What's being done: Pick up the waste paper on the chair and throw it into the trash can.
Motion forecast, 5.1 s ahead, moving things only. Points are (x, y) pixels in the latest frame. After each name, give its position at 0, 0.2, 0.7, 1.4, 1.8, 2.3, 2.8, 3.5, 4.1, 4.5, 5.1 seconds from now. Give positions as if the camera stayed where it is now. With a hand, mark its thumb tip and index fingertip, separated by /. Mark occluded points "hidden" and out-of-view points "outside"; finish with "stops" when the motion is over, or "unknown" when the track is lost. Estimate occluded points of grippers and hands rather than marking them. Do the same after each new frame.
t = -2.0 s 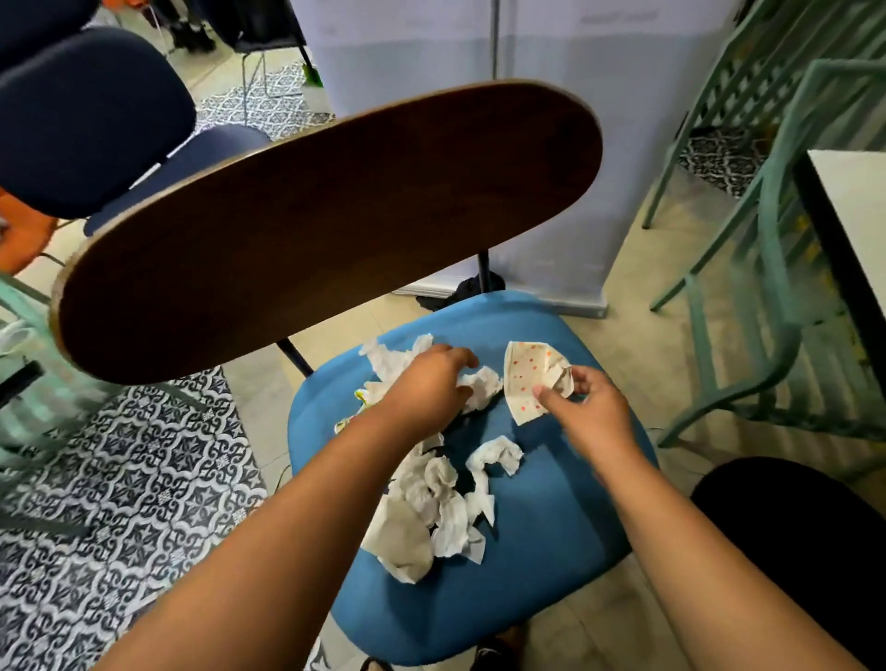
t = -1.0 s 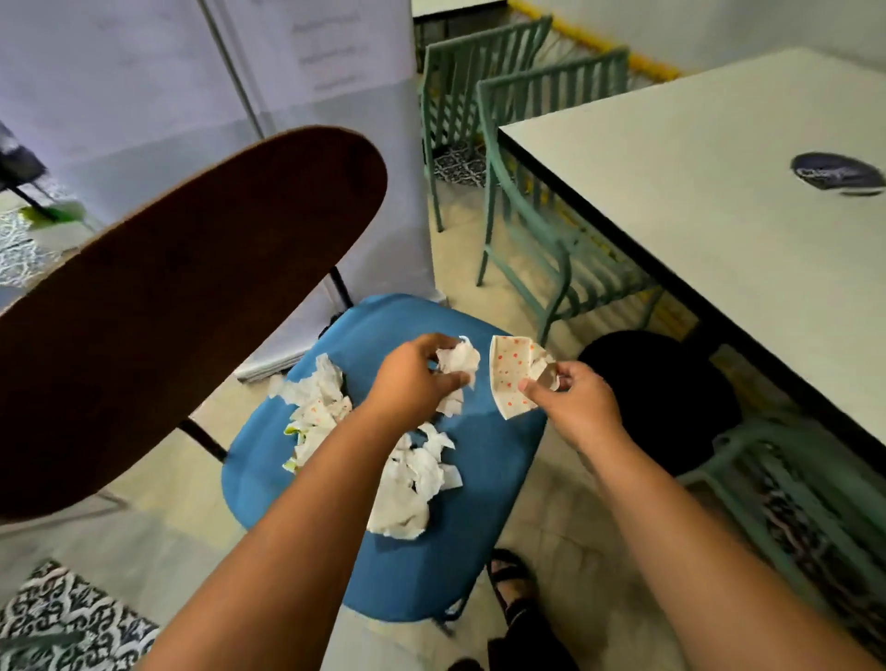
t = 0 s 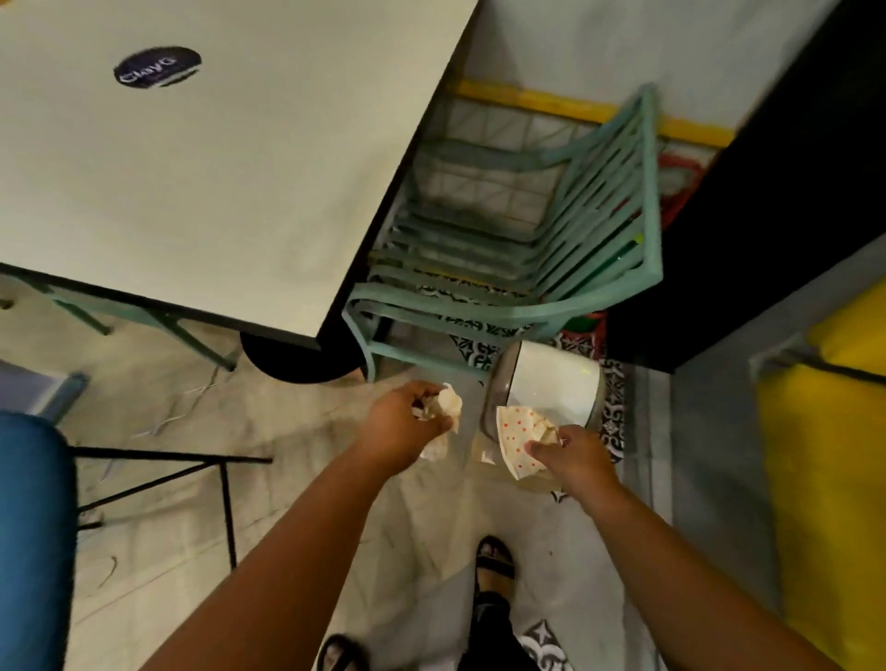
red-dotted paper wrapper: (523, 439) (541, 423) (534, 402) hidden hidden hidden hidden hidden hidden hidden hidden
small crumpled white tissue wad: (442, 412) (485, 395) (474, 408) (544, 416) (520, 422) (553, 418) hidden hidden hidden hidden hidden
white trash can swing lid: (554, 387) (554, 387) (568, 367) (559, 376) (556, 370) (545, 376) (555, 382) stops
left hand: (453, 421)/(442, 389) (496, 405)/(485, 380) (486, 418)/(474, 395) (538, 415)/(526, 397) (517, 414)/(513, 409) (546, 408)/(545, 406) (555, 411)/(546, 420) (81, 475)/(91, 477) outside outside outside
right hand: (524, 443)/(550, 439) (544, 423)/(571, 419) (532, 404)/(544, 420) (555, 415)/(553, 403) (560, 423)/(553, 413) (606, 413)/(603, 400) (582, 417)/(584, 409) (133, 510)/(149, 490) outside outside outside

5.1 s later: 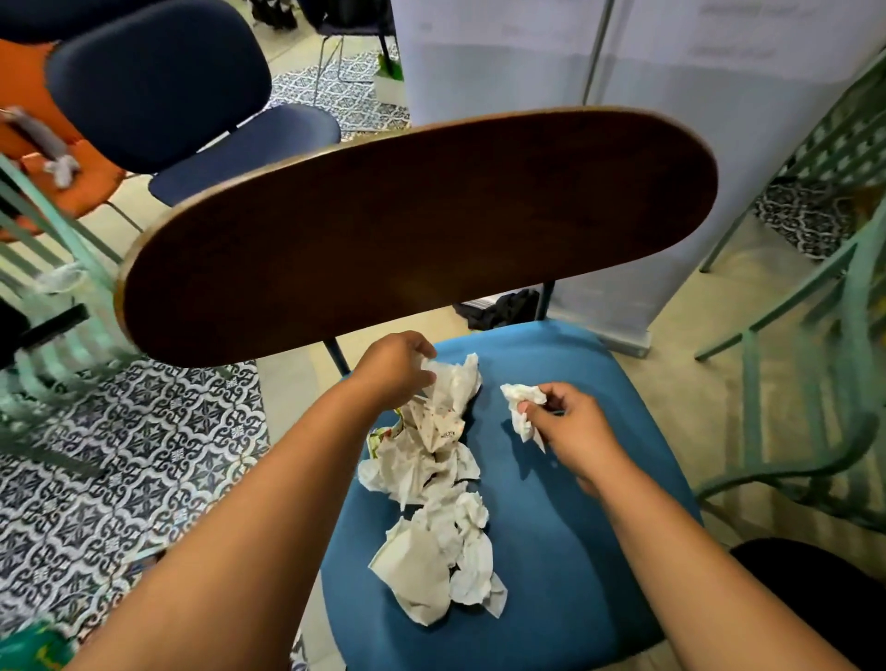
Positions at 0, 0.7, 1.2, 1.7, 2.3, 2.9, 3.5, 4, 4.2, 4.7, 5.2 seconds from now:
curled white tissue: (523, 410) (614, 466) outside outside outside hidden hidden hidden hidden hidden hidden
ragged white tissue: (454, 380) (550, 400) outside outside outside outside hidden hidden hidden hidden hidden
long crumpled white tissue: (473, 558) (473, 558) (473, 558) (473, 558) (473, 558) (473, 558) (473, 558) (473, 558) (473, 558) (485, 561) (493, 547)
left hand: (431, 375)/(432, 354) (534, 400)/(531, 380) outside outside outside outside outside outside outside (405, 499)/(403, 504) (420, 537)/(406, 505)
right hand: (521, 400)/(524, 395) (607, 451)/(618, 440) outside outside outside unknown

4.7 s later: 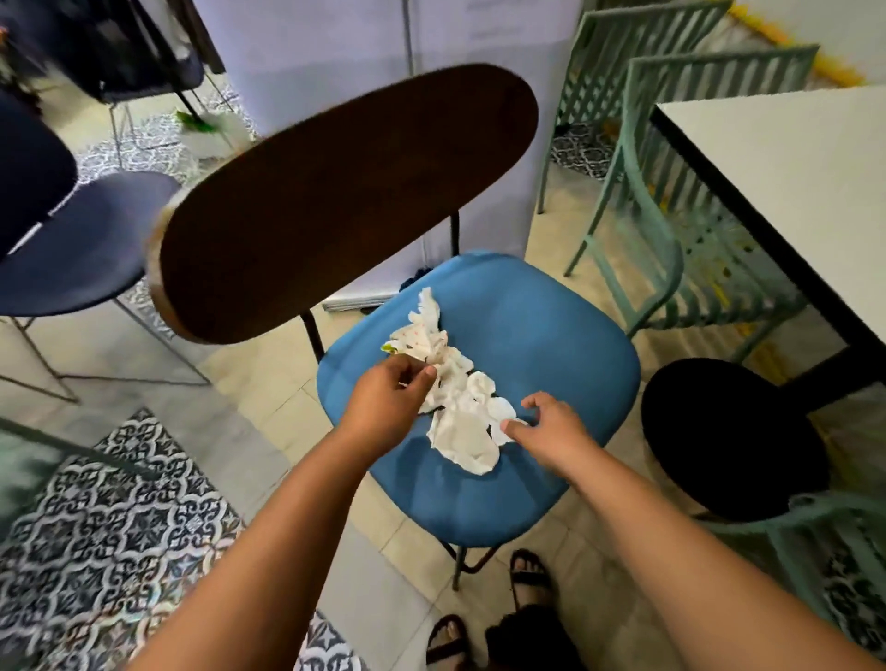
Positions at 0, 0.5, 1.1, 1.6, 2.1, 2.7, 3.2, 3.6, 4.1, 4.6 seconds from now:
long crumpled white tissue: (498, 414) (500, 409) (509, 407) (598, 477) outside outside hidden hidden hidden hidden
folded beige napkin: (464, 440) (464, 440) (443, 460) (517, 469) (759, 642) outside outside outside hidden hidden
left hand: (434, 364)/(432, 374) (452, 402)/(429, 396) (451, 433)/(433, 437) (521, 468)/(516, 461) outside outside outside outside outside outside
right hand: (499, 424)/(520, 409) (508, 423)/(518, 421) (516, 424)/(523, 424) (603, 514)/(614, 510) outside outside outside outside outside outside

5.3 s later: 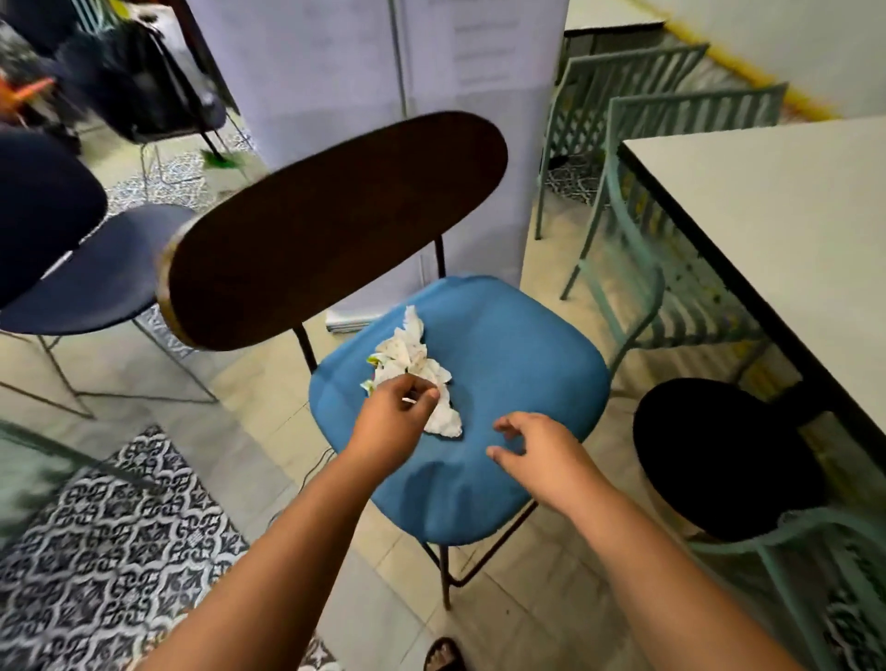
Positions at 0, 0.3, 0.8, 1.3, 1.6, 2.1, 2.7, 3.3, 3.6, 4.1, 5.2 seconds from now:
small white tissue scrap: (411, 325) (411, 325) (404, 333) (434, 347) (459, 339) (519, 341) (734, 566) outside outside hidden hidden
red-dotted paper scrap: (403, 353) (403, 353) (403, 353) (402, 347) (424, 328) (454, 319) (659, 525) outside outside outside hidden
left hand: (435, 389)/(437, 395) (386, 351)/(388, 357) (382, 335)/(395, 318) (397, 341)/(402, 338) (420, 321)/(426, 319) (446, 304)/(449, 299) (657, 514)/(655, 504) outside outside outside outside
right hand: (487, 449)/(493, 426) (443, 382)/(444, 374) (421, 333)/(387, 328) (439, 330)/(428, 330) (463, 326)/(457, 323) (517, 336)/(521, 330) (729, 575)/(735, 585) outside outside outside outside

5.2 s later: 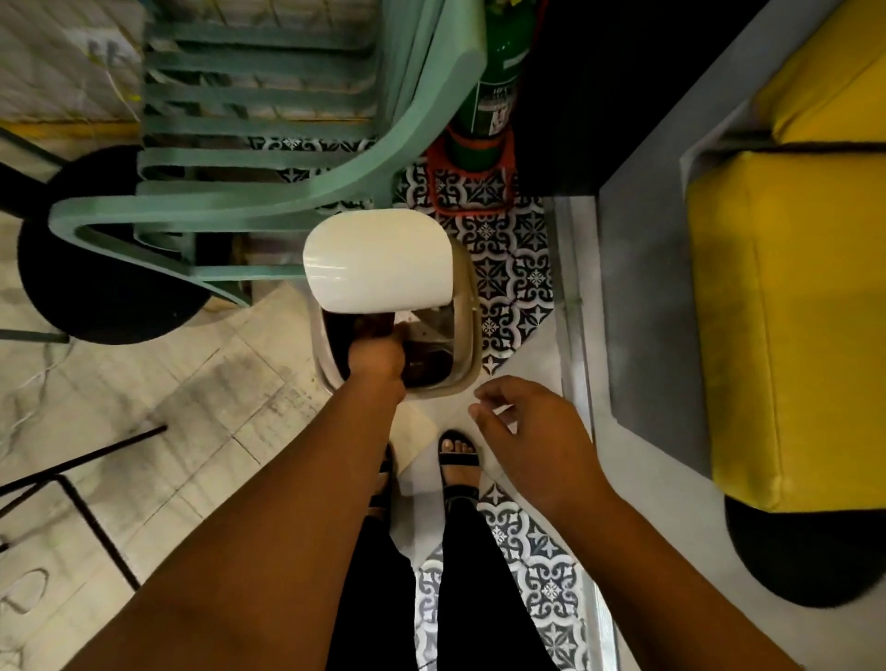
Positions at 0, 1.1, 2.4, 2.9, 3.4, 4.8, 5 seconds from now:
crumpled white tissue: outside outside outside outside outside (399, 361) (390, 342)
crumpled cream tissue: outside outside outside outside outside (300, 382) (326, 355)
white trash can swing lid: (378, 261) (341, 322) (341, 322) (341, 322) (341, 322) (341, 322) (370, 263)
left hand: (409, 326)/(403, 317) outside outside outside outside (258, 394)/(246, 391) (288, 361)/(277, 360)
right hand: (475, 400)/(474, 385) outside outside outside outside (392, 392)/(400, 361) (380, 353)/(391, 331)

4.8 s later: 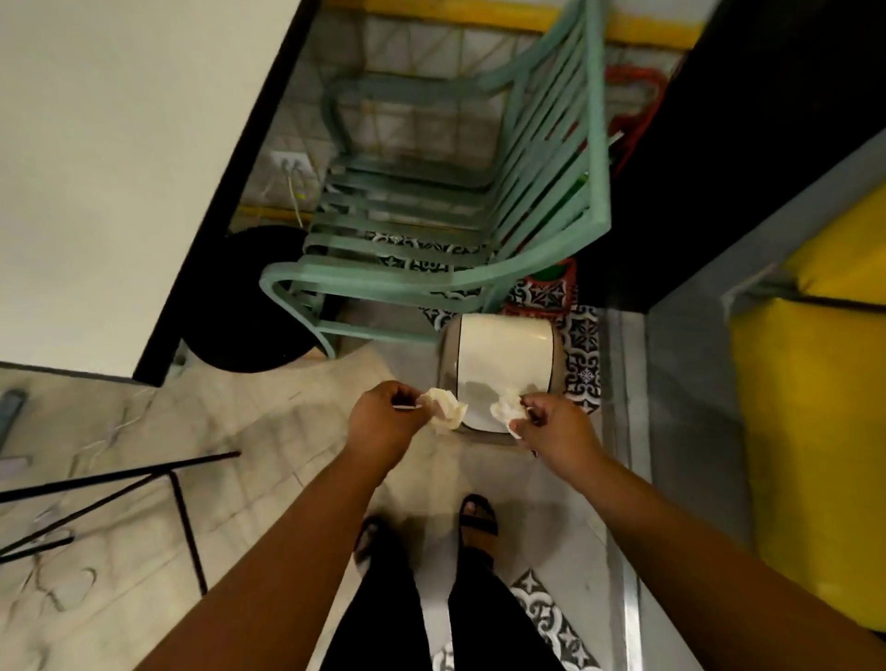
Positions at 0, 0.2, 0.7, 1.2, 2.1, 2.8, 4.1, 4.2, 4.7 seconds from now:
crumpled white tissue: (509, 410) (498, 393) (511, 401) hidden hidden hidden hidden hidden hidden
crumpled cream tissue: (443, 408) (460, 389) (485, 399) hidden hidden hidden hidden hidden hidden
white trash can swing lid: (504, 365) (513, 336) (506, 343) (509, 336) (535, 376) hidden hidden hidden hidden
left hand: (435, 403)/(423, 402) (447, 389)/(436, 389) (469, 406)/(465, 403) (513, 395)/(496, 387) (281, 419)/(288, 434) outside outside outside outside
right hand: (512, 425)/(516, 406) (497, 401)/(502, 388) (514, 421)/(513, 412) (546, 431)/(555, 415) (319, 450)/(328, 410) outside outside outside outside

